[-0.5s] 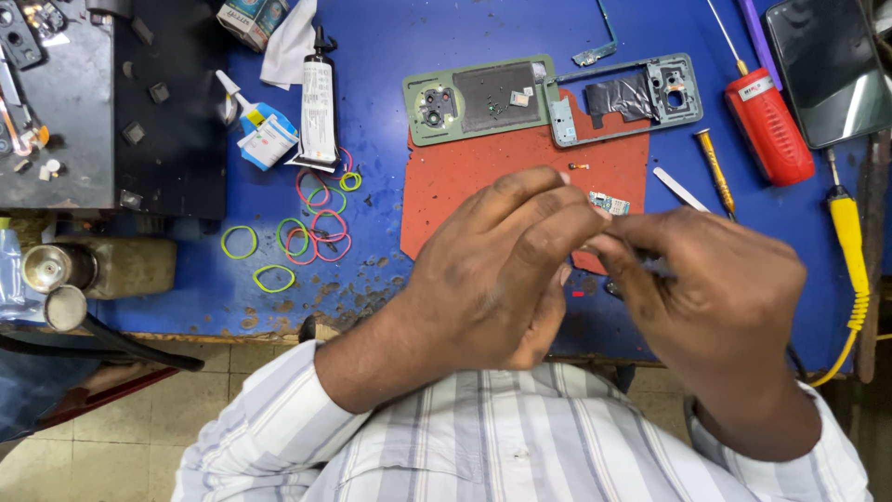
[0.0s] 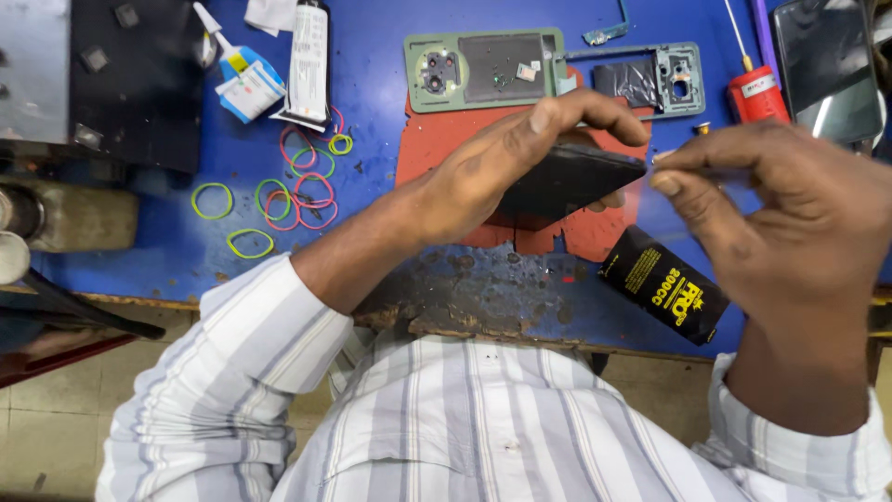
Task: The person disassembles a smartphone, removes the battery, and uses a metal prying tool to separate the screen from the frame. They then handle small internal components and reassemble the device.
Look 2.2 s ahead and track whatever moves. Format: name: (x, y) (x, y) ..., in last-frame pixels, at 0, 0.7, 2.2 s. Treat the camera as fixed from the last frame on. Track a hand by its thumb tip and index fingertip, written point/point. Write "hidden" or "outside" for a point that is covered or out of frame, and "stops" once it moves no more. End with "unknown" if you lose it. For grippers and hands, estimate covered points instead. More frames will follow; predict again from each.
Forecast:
black smartphone body with screen: (569, 183) (589, 152) (573, 143)
thin flat prying tool: (697, 170) (698, 138) (701, 121)
left hand: (542, 112)/(632, 135) (576, 86)/(646, 133) (549, 75)/(633, 133)
right hand: (649, 161)/(678, 154) (642, 140)/(668, 134) (646, 142)/(684, 105)

